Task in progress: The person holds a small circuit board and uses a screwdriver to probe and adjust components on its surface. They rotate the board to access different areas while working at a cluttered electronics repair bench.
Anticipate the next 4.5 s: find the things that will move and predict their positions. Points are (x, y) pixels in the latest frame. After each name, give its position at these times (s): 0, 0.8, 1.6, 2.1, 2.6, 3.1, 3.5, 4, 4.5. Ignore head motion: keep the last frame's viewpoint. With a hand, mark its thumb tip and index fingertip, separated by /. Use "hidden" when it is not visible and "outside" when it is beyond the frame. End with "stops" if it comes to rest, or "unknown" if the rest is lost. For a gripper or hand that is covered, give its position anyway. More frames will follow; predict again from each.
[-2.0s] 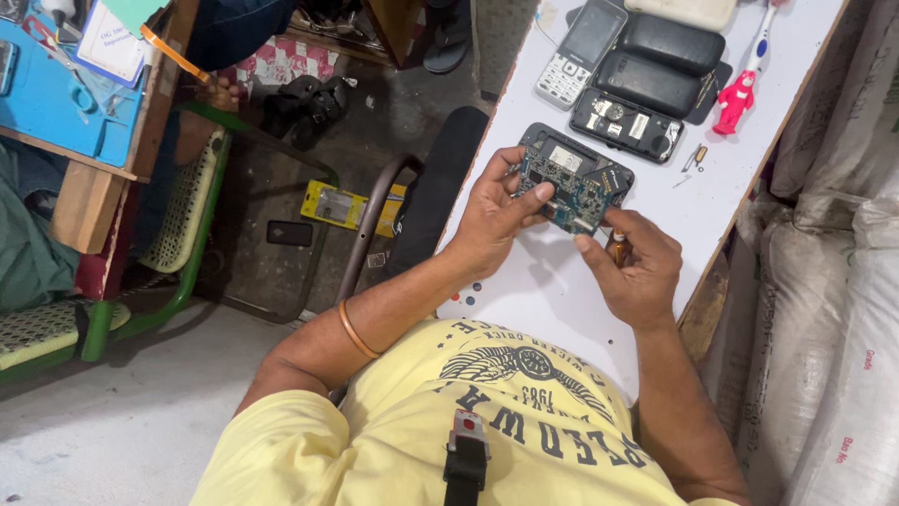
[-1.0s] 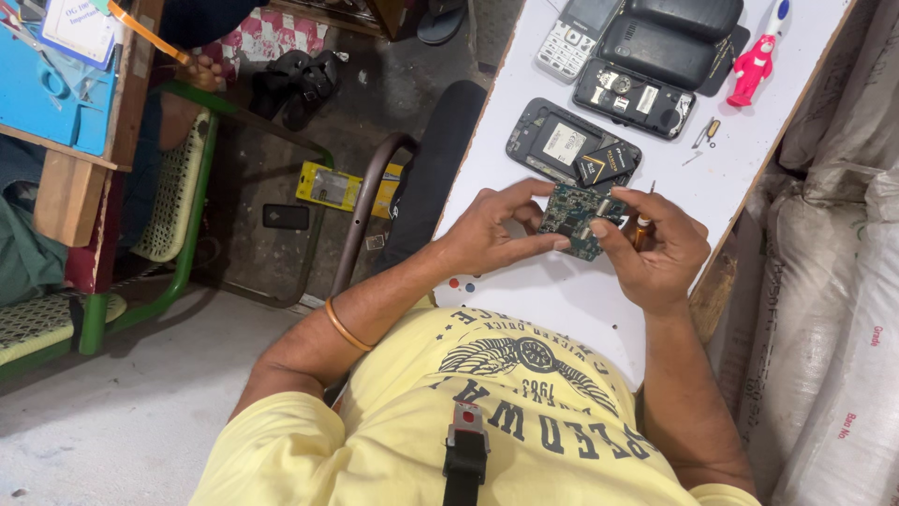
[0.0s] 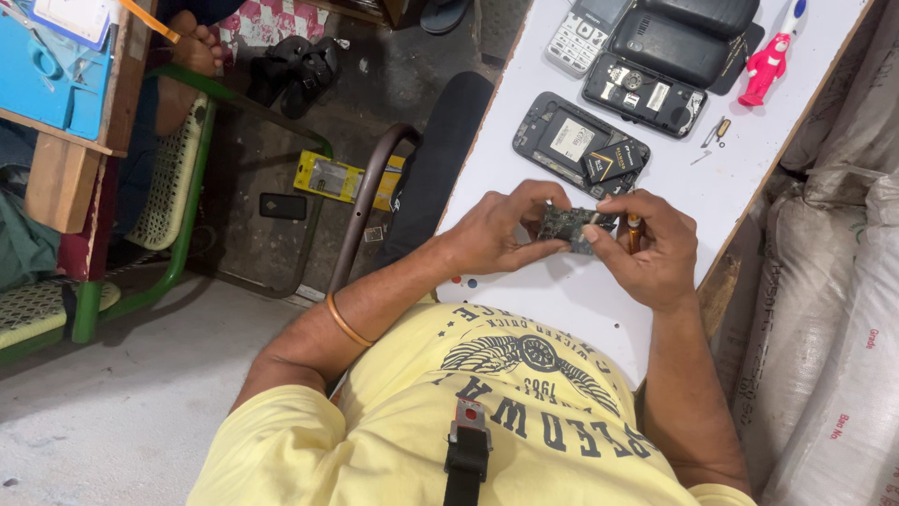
blue-green circuit board: (577, 229) (571, 220) (561, 212) (584, 210) (576, 223) (575, 225) (579, 223) (582, 221) (581, 216)
orange screwdriver: (634, 233) hidden hidden (651, 227) (641, 233) (640, 232) stops
left hand: (561, 248)/(562, 195) (546, 222)/(552, 198) (546, 214)/(544, 203) (570, 243)/(580, 161) (570, 247)/(576, 187) (570, 245)/(573, 191) (568, 248)/(577, 185) (572, 248)/(582, 182) (568, 241)/(580, 174)
right hand: (590, 229)/(604, 206) (586, 235)/(596, 219) (583, 239)/(588, 225) (604, 217)/(625, 188) (595, 227)/(611, 203) (593, 228)/(608, 198) (595, 226)/(610, 196) (595, 224)/(613, 181) (595, 219)/(609, 188)

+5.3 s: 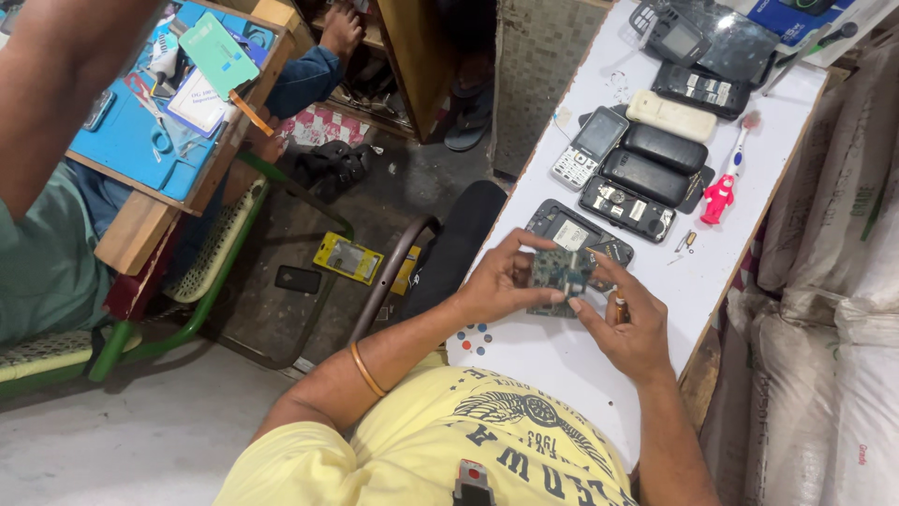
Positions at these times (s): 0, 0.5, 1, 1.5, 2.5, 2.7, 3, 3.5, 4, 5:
blue-green circuit board: (560, 280) (558, 268) (568, 274) (575, 283) (567, 281) (562, 282) (564, 280) (569, 284) (588, 273) (591, 278)
left hand: (556, 297)/(552, 247) (548, 270)/(541, 236) (552, 270)/(554, 244) (556, 277)/(552, 255) (553, 272)/(572, 243) (551, 272)/(570, 247) (554, 271)/(570, 242) (555, 271)/(554, 247) (566, 326)/(574, 224) (566, 338)/(579, 235)
right hand: (577, 305)/(602, 256) (570, 304)/(577, 292) (577, 305)/(579, 300) (586, 312)/(582, 307) (580, 315)/(582, 307) (577, 317)/(579, 307) (578, 317)/(580, 308) (583, 319)/(580, 311) (602, 307)/(594, 308) (605, 310)/(597, 310)

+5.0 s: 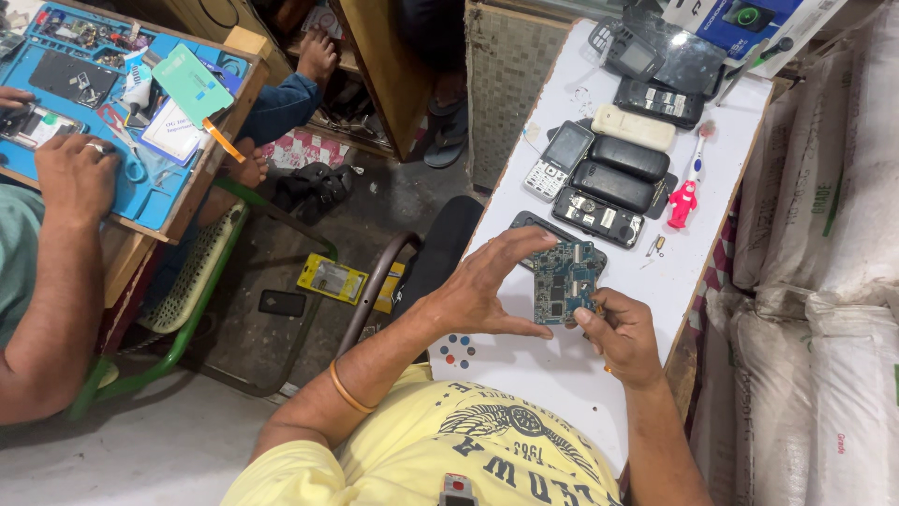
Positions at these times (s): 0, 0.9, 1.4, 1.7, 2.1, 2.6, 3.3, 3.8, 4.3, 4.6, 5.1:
blue-green circuit board: (565, 282) (561, 282) (563, 282) (560, 286) (562, 282) (554, 277) (566, 316) (565, 321) (566, 320) (566, 321) (564, 327)
left hand: (544, 342)/(548, 241) (538, 347)/(564, 245) (538, 343)/(562, 243) (538, 341)/(561, 248) (535, 329)/(557, 240) (533, 324)/(549, 236) (536, 358)/(566, 269) (538, 364)/(560, 274) (533, 363)/(557, 281) (529, 364)/(556, 279) (530, 367)/(562, 290)
right hand: (581, 313)/(575, 314) (577, 314)/(573, 315) (579, 313)/(576, 315) (576, 316)/(572, 319) (570, 315)/(568, 317) (573, 313)/(567, 305) (588, 298)/(588, 277) (586, 300)/(591, 281) (589, 299)/(590, 280) (588, 299)/(589, 280) (585, 306)/(585, 287)

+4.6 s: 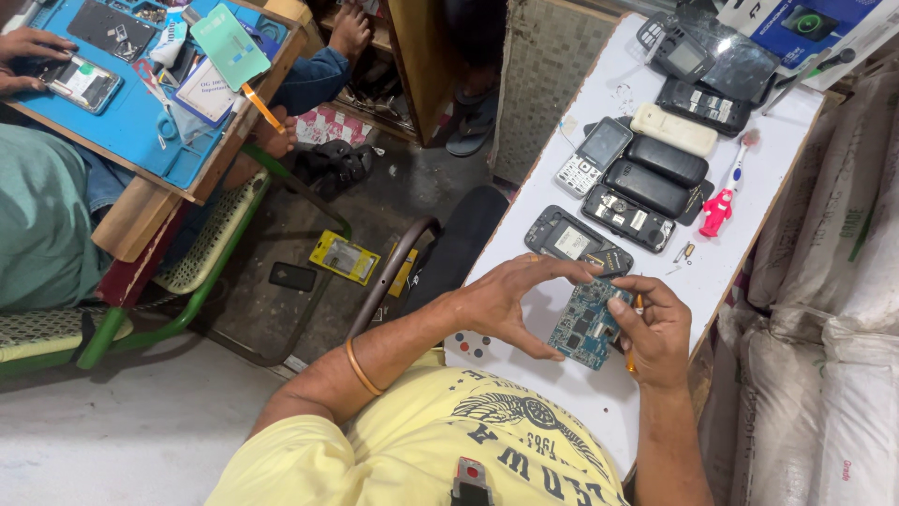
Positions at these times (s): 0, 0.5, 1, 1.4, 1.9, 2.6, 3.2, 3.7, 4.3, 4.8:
blue-green circuit board: (591, 322) (588, 328) (599, 312) (597, 308) (598, 270) (574, 280) (571, 267) (570, 266) (569, 273) (576, 275)
orange screwdriver: (636, 322) (634, 324) (645, 319) (644, 320) (648, 310) (615, 305) (644, 305) (695, 314) (679, 288) (644, 289)
left hand: (550, 361)/(588, 278) (551, 364)/(592, 290) outside outside (565, 281)/(571, 256) (544, 271)/(556, 242) (538, 261)/(548, 229) (538, 263)/(548, 228) (536, 267)/(549, 236) (538, 269)/(550, 237)
right hand: (615, 303)/(616, 284) (610, 309)/(612, 290) (621, 301)/(631, 282) (618, 296)/(631, 279) (633, 283)/(642, 257) (624, 295)/(672, 242) (663, 304)/(655, 282) (689, 312)/(664, 318) (677, 294)/(650, 289) (615, 298)/(621, 281)

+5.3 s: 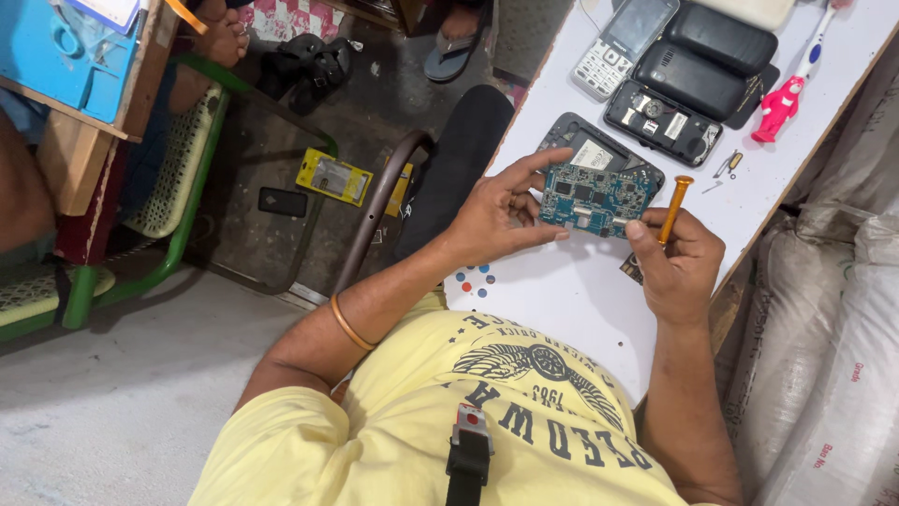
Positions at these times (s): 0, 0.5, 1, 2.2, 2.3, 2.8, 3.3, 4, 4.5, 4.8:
blue-green circuit board: (593, 201) (588, 227) (595, 232) (574, 255) (574, 256) (571, 257) (571, 259) (574, 246) (572, 246) (566, 247)
orange screwdriver: (673, 212) (681, 249) (682, 253) (635, 232) (633, 233) (628, 233) (624, 234) (632, 222) (631, 222) (621, 225)
left hand: (564, 240)/(569, 150) (566, 251)/(562, 200) (564, 247)/(566, 231) (564, 246)/(577, 213) (564, 246)/(577, 214) (564, 248)/(579, 215) (564, 250)/(582, 216) (563, 237)/(570, 201) stops
right hand: (635, 226)/(638, 221) (627, 248)/(638, 236) (632, 239)/(635, 223) (602, 244)/(602, 218) (601, 244)/(595, 221) (599, 247)/(592, 222) (596, 249)/(590, 222) (602, 234)/(606, 217) (599, 235)/(604, 221) (595, 240)/(593, 216)

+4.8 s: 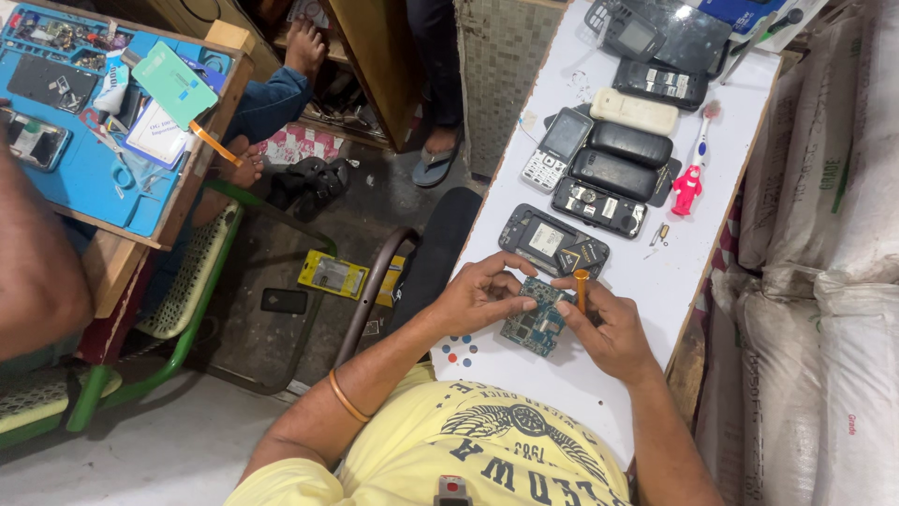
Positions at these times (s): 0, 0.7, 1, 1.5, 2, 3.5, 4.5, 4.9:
blue-green circuit board: (537, 315) (537, 321) (531, 284) (530, 273) (542, 265) (497, 242) (516, 266) (548, 306)
orange screwdriver: (582, 292) (579, 294) (608, 285) (595, 291) (585, 296) (595, 297) (599, 300) (613, 291)
left hand: (530, 306)/(533, 277) (528, 312)/(533, 285) (514, 274)/(516, 240) (510, 266)/(508, 235) (526, 264)/(521, 217) (472, 212)/(526, 210) (494, 234)/(544, 221) (537, 284)/(574, 266)
right hand: (561, 307)/(557, 287) (560, 311)/(557, 293) (587, 291)/(575, 274) (570, 297)/(571, 278) (560, 300)/(573, 291) (584, 302)/(572, 291) (577, 293)/(582, 300) (579, 290)/(586, 277)

